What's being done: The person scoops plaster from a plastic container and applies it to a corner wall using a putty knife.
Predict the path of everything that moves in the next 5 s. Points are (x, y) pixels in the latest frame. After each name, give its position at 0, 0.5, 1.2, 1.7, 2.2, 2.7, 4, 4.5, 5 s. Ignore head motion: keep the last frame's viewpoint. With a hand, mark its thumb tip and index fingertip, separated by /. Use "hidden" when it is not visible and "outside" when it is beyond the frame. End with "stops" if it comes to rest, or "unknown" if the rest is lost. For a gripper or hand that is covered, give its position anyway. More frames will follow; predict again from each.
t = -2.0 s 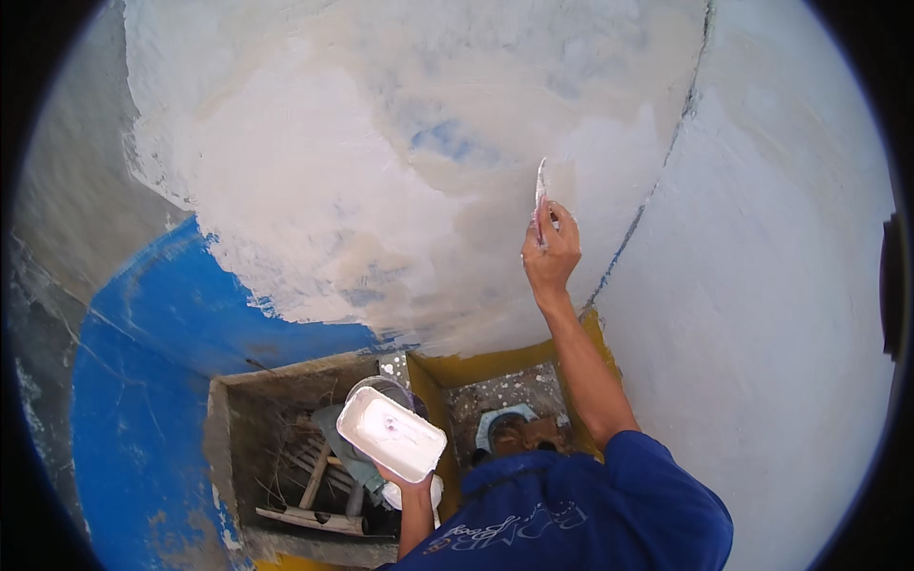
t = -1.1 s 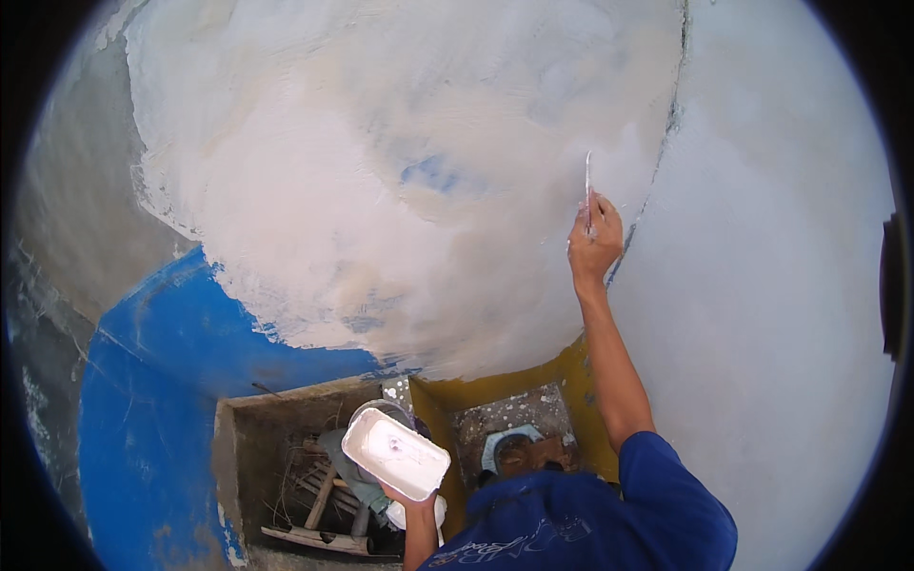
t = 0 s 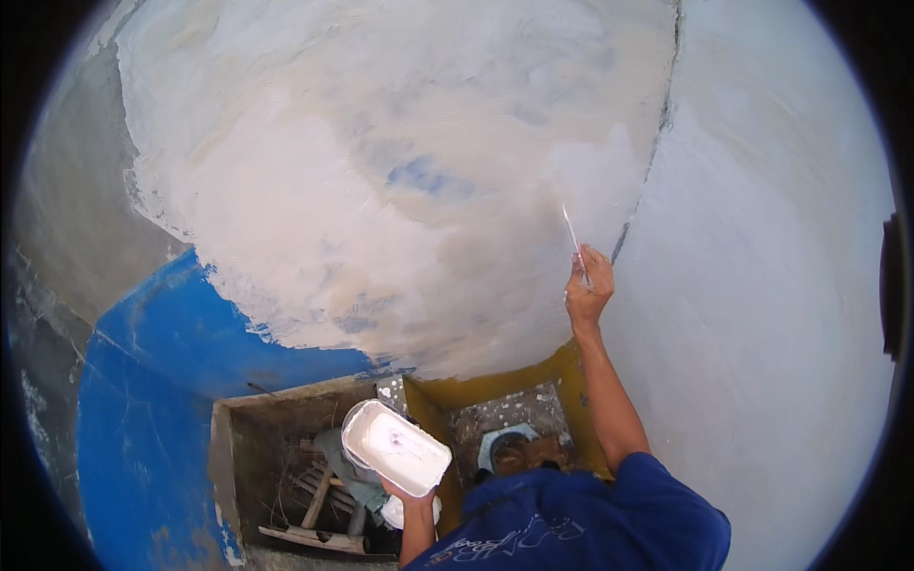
white rectangular plastic container: hidden hidden (402, 446) (388, 453) (387, 456) (389, 459) (391, 466) (395, 462) (398, 459)
red plaster-covered putty knife: (576, 246) (552, 232) (550, 213) (536, 255) (513, 298) (538, 296) (491, 344) (485, 309) (526, 303)
right hand: (579, 259)/(579, 244) (549, 254)/(553, 234) (557, 241)/(552, 216) (538, 277)/(536, 260) (518, 316)/(516, 300) (545, 298)/(540, 303) (494, 343)/(496, 344) (491, 316)/(488, 315) (529, 299)/(526, 299)

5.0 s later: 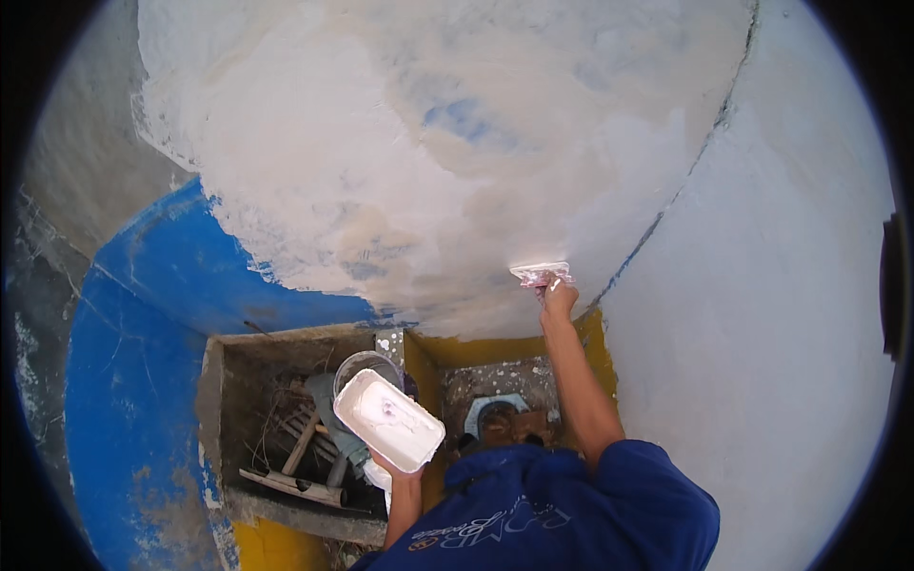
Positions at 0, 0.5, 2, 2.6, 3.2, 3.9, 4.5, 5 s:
white rectangular plastic container: (388, 420) (394, 420) (387, 441) (394, 435) (392, 433) (406, 407) (419, 362) (423, 362)
red plaster-covered putty knife: (543, 276) (561, 287) (532, 251) (515, 262) (496, 254) (516, 241) (425, 342) (420, 359)
left hand: (366, 430)/(387, 403) (370, 428)/(392, 400) (368, 453)/(386, 423) (370, 451)/(388, 418) (369, 445)/(390, 414) (375, 417)/(397, 386) (382, 380)/(404, 340) (382, 380)/(404, 342)
right hand: (546, 272)/(543, 271) (567, 295)/(566, 300) (537, 254)/(536, 256) (519, 262)/(521, 267) (500, 254)/(500, 258) (527, 256)/(527, 253) (443, 359)/(444, 347) (435, 372)/(439, 358)

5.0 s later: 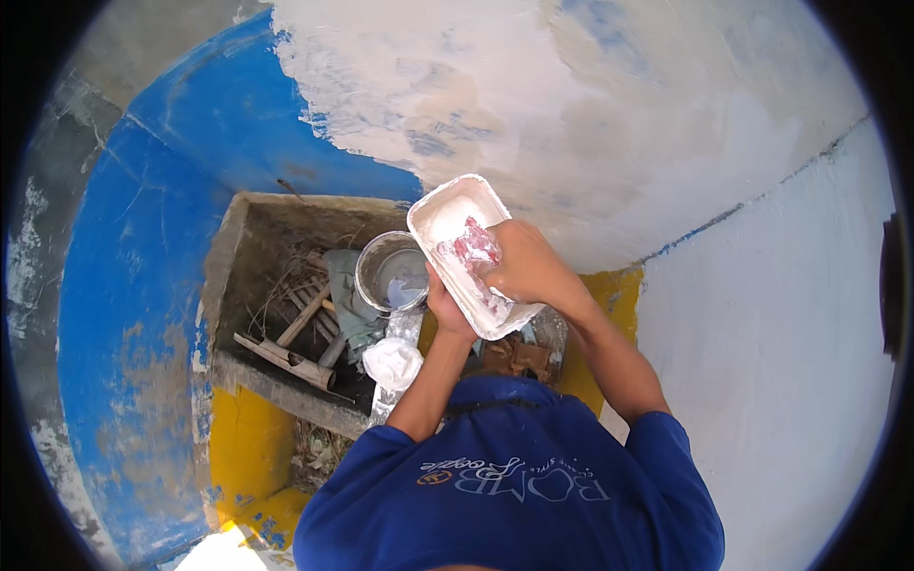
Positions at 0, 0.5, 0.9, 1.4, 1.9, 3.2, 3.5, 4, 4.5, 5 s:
white rectangular plastic container: (473, 257) (454, 295) (440, 292) (436, 299) (434, 300) (427, 302) (425, 305) (414, 308) stops
red plaster-covered putty knife: (476, 251) (593, 197) (619, 135) (601, 171) (642, 175) (591, 179) (645, 142) (573, 128) (628, 147) (620, 173)
left hand: (423, 263)/(458, 230) (411, 298)/(443, 274) (401, 294)/(430, 271) (398, 304)/(428, 281) (396, 303)/(427, 281) (391, 304)/(421, 283) (389, 308)/(419, 286) (379, 311)/(408, 288) stops
right hand: (489, 269)/(496, 257) (610, 206)/(604, 203) (632, 126)/(625, 127) (611, 173)/(602, 174) (652, 177)/(644, 177) (603, 179)/(595, 179) (650, 159)/(644, 162) (544, 137)/(575, 119) (613, 159)/(633, 144) (598, 180)/(615, 168)

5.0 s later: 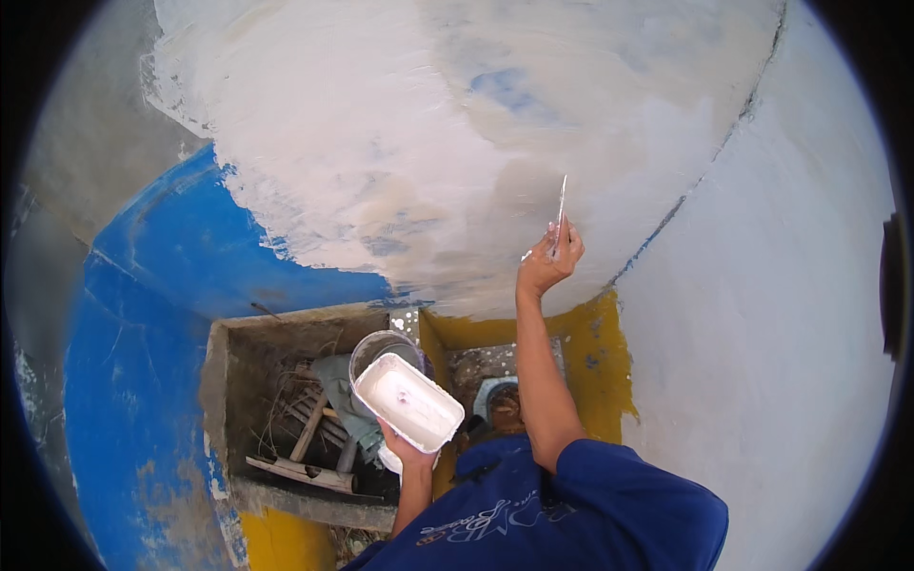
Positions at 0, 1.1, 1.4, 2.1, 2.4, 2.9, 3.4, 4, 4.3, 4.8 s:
red plaster-covered putty knife: (560, 217) (528, 205) (503, 217) (509, 212) (537, 210) (511, 209) (573, 217) (513, 201) (514, 228) (428, 229)
right hand: (542, 231)/(555, 214) (514, 227)/(528, 197) (490, 244)/(503, 214) (500, 236)/(509, 202) (516, 227)/(527, 203) (488, 234)/(509, 202) (556, 232)/(575, 210) (486, 227)/(509, 195) (500, 250)/(515, 225) (433, 263)/(432, 223)

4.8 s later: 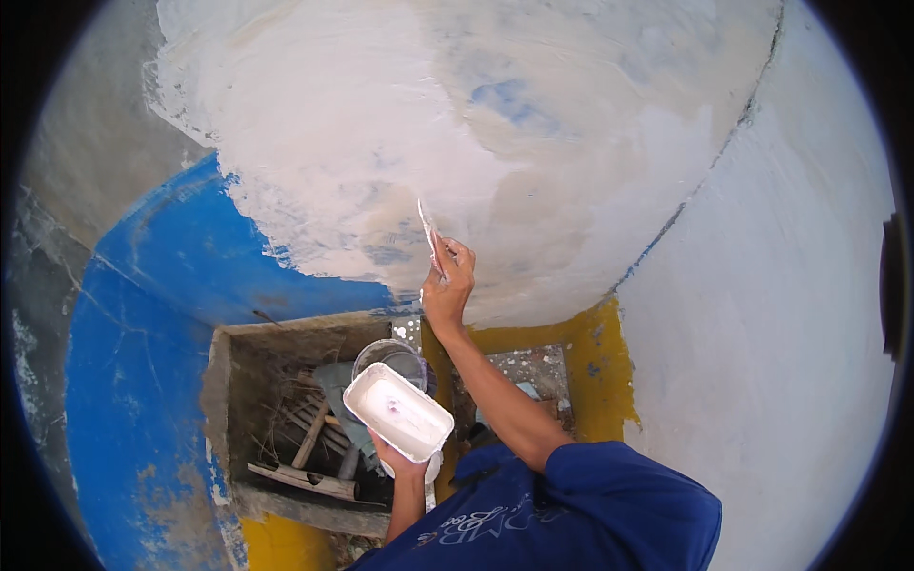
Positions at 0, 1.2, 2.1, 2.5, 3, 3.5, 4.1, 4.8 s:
white rectangular plastic container: (398, 413) (393, 418) (393, 420) (389, 424) (393, 420) (405, 420) (408, 418) (417, 411)
red plaster-covered putty knife: (431, 238) (467, 234) (424, 240) (456, 211) (447, 228) (521, 264) (518, 235) (533, 198)
left hand: (367, 426)/(386, 396) (363, 433)/(381, 402) (364, 436)/(380, 405) (362, 435)/(376, 406) (364, 434)/(383, 404) (375, 431)/(392, 405) (379, 434)/(397, 404) (386, 425)/(403, 397)
right hand: (437, 271)/(436, 232) (466, 261)/(472, 226) (424, 271)/(427, 230) (453, 243)/(463, 200) (447, 257)/(454, 226) (528, 268)/(526, 272) (521, 232)/(515, 245) (545, 193)/(538, 214)

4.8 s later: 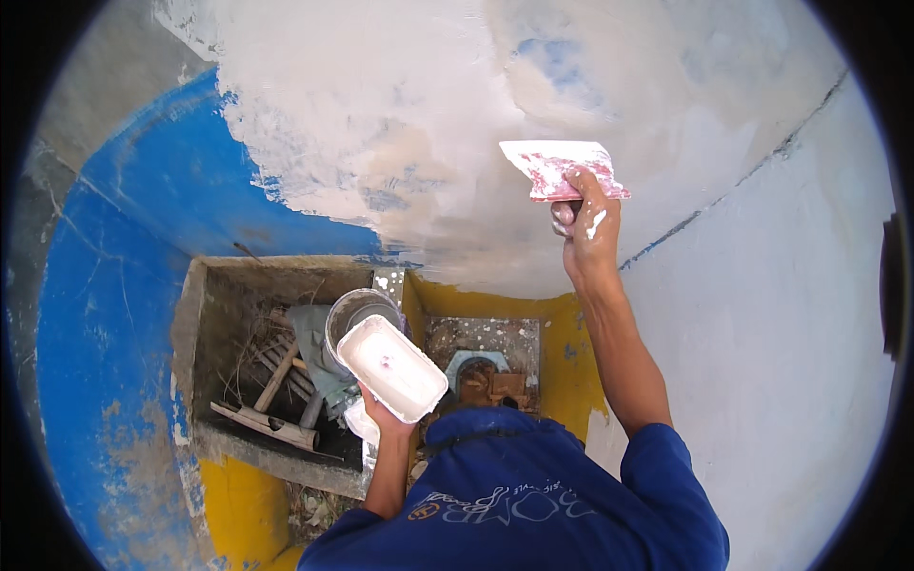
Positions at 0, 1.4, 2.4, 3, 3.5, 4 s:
red plaster-covered putty knife: (563, 170) (570, 146) (536, 207) (572, 218) (627, 162) (543, 202)
right hand: (577, 168)/(565, 188) (583, 151)/(576, 164) (537, 209)/(532, 219) (579, 215)/(573, 222) (639, 166)/(634, 176) (546, 197)/(539, 213)

